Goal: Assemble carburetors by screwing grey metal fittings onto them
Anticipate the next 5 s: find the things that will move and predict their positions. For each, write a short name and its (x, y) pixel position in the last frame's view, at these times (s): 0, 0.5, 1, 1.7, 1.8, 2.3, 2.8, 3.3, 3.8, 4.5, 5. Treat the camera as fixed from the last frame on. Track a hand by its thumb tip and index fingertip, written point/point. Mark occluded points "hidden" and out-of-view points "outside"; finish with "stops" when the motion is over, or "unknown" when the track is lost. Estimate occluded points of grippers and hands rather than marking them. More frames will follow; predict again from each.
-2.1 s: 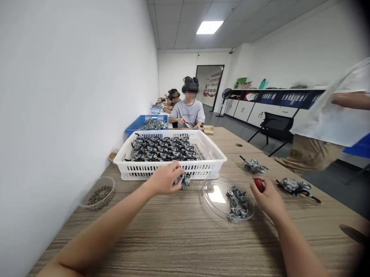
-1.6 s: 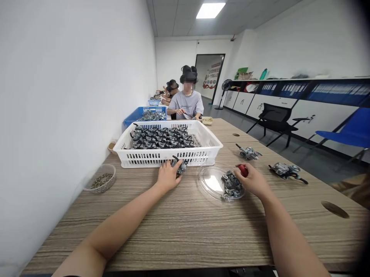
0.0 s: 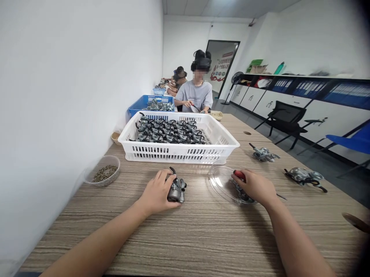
metal carburetor with black hose: (176, 189) (177, 190) (174, 189) (173, 188) (173, 188) (171, 186) (173, 189) (170, 187) (169, 183) (169, 185) (170, 187)
red-handled screwdriver: (241, 177) (213, 173) (218, 182) (222, 183) (220, 181) (197, 214) (191, 210) (189, 206) (187, 199) (193, 196) (193, 194)
left hand: (179, 202)/(177, 179) (180, 203)/(182, 178) (180, 199)/(177, 178) (178, 198)/(174, 180) (178, 198)/(173, 180) (179, 193)/(167, 176) (178, 192)/(173, 176) (177, 191)/(169, 178) (176, 191)/(173, 174) (176, 195)/(175, 177) (176, 200)/(175, 177)
right hand: (232, 175)/(242, 182) (209, 171)/(210, 175) (214, 184)/(212, 179) (221, 188)/(216, 181) (221, 186)/(220, 184) (191, 210)/(181, 204) (192, 209)/(184, 204) (191, 205)/(187, 203) (187, 200)/(180, 190) (188, 201)/(188, 193) (189, 199)/(187, 189)

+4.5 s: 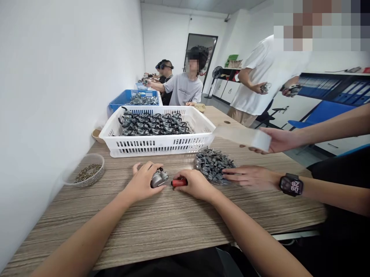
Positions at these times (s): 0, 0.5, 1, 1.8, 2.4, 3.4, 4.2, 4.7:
metal carburetor with black hose: (158, 178) (159, 179) (160, 177) (159, 180) (150, 169) (154, 177) stops
red-handled screwdriver: (180, 183) (180, 181) (179, 169) (167, 161) (169, 153) (166, 158) stops
grey metal fitting: hidden hidden (172, 171) (161, 167) (164, 157) (159, 164) stops
left hand: (164, 184)/(163, 167) (164, 189)/(162, 167) (167, 188)/(160, 165) (160, 192)/(159, 167) (156, 176)/(151, 158) (150, 163)/(147, 175) (157, 175)/(157, 162) (159, 171)/(155, 166)
right hand: (176, 189)/(175, 181) (177, 186)/(175, 177) (175, 173)/(171, 165) (163, 168)/(160, 162) (163, 160)/(165, 156) (160, 165)/(161, 161) (159, 168)/(158, 161) (159, 168)/(158, 160)

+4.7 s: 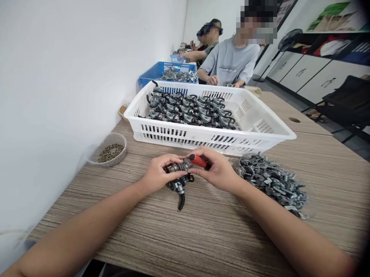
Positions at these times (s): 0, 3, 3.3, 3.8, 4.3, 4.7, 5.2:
red-handled screwdriver: (199, 162) hidden hidden (211, 173) stops
small brass screw: hidden (108, 147) (146, 161) (202, 182) (200, 188) (203, 181) (199, 180)
right hand: (188, 171)/(189, 160) (106, 146)/(113, 148) (175, 161)/(181, 164) (203, 177)/(209, 180) (203, 185)/(207, 185) (209, 182)/(207, 184) (204, 182)/(203, 183)

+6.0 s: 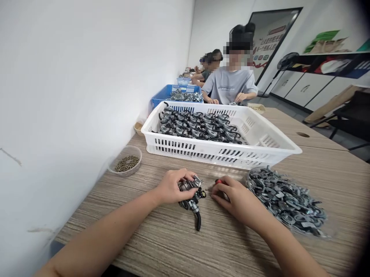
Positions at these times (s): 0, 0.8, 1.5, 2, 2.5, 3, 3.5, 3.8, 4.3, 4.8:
metal carburetor with black hose: (191, 194) (191, 194) (198, 200) (198, 198) (198, 197) (198, 196) (198, 196) (199, 196) (199, 195) (196, 197)
grey metal fitting: (196, 182) (196, 182) (208, 196) (206, 198) (207, 200) (207, 200) (206, 200) (206, 201) (207, 205) (208, 198)
small brass screw: (210, 194) (218, 191) (213, 196) (211, 197) (211, 196) (214, 194) (210, 193) (210, 195) (210, 196) (213, 196)
left hand: (197, 191)/(191, 183) (198, 190)/(193, 182) (210, 201)/(210, 195) (208, 198)/(208, 198) (206, 197)/(205, 200) (202, 194)/(204, 201) (206, 196)/(204, 198) (206, 195)/(203, 200) (205, 198)/(203, 204) (209, 198)/(205, 200)
right hand: (215, 194)/(214, 195) (220, 192)/(220, 195) (214, 199)/(217, 201) (211, 200)/(219, 202) (211, 199)/(216, 197) (214, 193)/(222, 200) (215, 197)/(218, 200) (215, 199)/(217, 204) (209, 199)/(214, 195) (213, 196)/(211, 193)

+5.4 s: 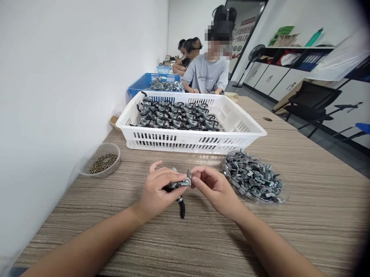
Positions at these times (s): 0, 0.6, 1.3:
grey metal fitting: (187, 180) (176, 168) (176, 170)
left hand: (187, 184)/(185, 180) (178, 171)/(177, 163) (178, 173)/(176, 166)

